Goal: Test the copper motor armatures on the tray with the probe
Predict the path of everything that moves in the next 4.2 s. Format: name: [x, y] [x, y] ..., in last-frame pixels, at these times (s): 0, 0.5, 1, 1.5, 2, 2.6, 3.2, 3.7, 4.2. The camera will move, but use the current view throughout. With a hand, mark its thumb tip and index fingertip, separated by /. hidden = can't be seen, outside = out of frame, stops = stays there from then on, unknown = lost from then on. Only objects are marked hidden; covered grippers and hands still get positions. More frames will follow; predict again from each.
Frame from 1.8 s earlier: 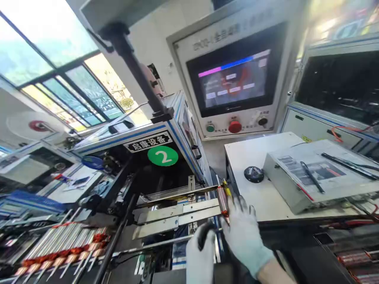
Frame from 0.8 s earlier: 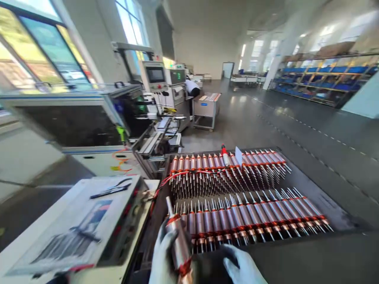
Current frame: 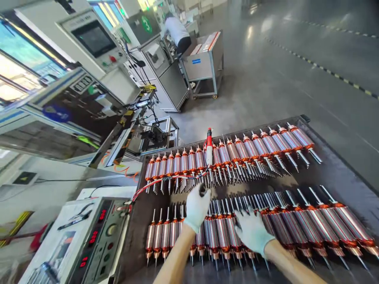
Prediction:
red and white test probe: [209, 148] [209, 147] [189, 175] [243, 271] [241, 269] [233, 272] [230, 276] [221, 276] [213, 281]
left hand: [209, 190]/[206, 185] [211, 162]/[207, 163] [175, 217]/[184, 204] outside outside outside outside outside outside
right hand: [241, 226]/[237, 209] [266, 269]/[264, 249] outside/[241, 259] outside/[241, 268] [246, 275]/[243, 262] [238, 280]/[235, 267] outside/[229, 271] outside/[222, 270] outside/[211, 279]

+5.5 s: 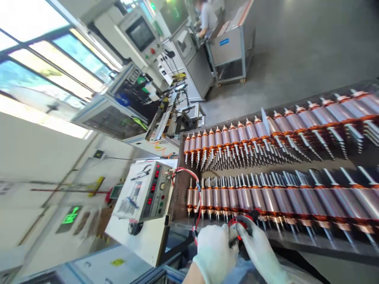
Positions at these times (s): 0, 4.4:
copper motor armature: [244, 200] [236, 201]
red and white test probe: [236, 228] [242, 242]
left hand: [234, 242]/[227, 239] [242, 197]/[240, 191]
right hand: [237, 223]/[235, 219] [234, 242]/[230, 240]

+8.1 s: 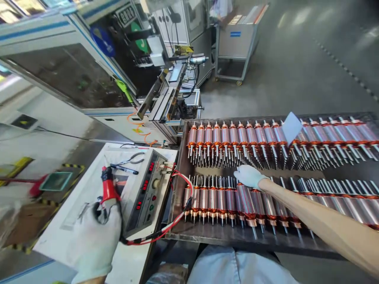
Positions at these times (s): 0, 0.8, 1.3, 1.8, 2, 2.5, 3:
copper motor armature: [247, 203] [277, 218] [306, 237] [281, 222] [285, 219] [285, 212] [288, 217]
left hand: [119, 199]/[102, 201] [322, 252]/[265, 205] [349, 257]/[287, 210] [323, 263]/[278, 209] [337, 267]/[286, 210] [330, 255]/[284, 215] [339, 270]/[283, 223]
right hand: [236, 173]/[239, 177] [259, 192]/[266, 197] unknown

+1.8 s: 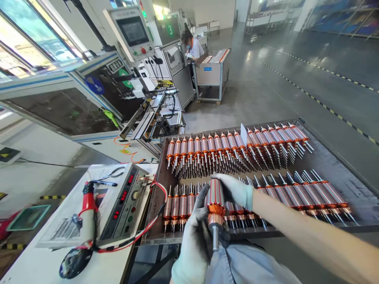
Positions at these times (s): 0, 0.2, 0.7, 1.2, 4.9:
copper motor armature: [216, 200] [215, 197] [215, 192] [212, 192] [220, 192]
thin dark pen-like tool: [105, 183] [105, 183] [105, 183] [105, 183] [243, 201]
left hand: [209, 207]/[206, 188] [209, 204]/[206, 186] [210, 200]/[206, 190] [206, 204]/[202, 193] [172, 215]/[167, 226]
right hand: [211, 176]/[210, 187] [212, 169]/[211, 176] [214, 162]/[214, 172] [211, 160]/[211, 170] [248, 193]/[246, 194]

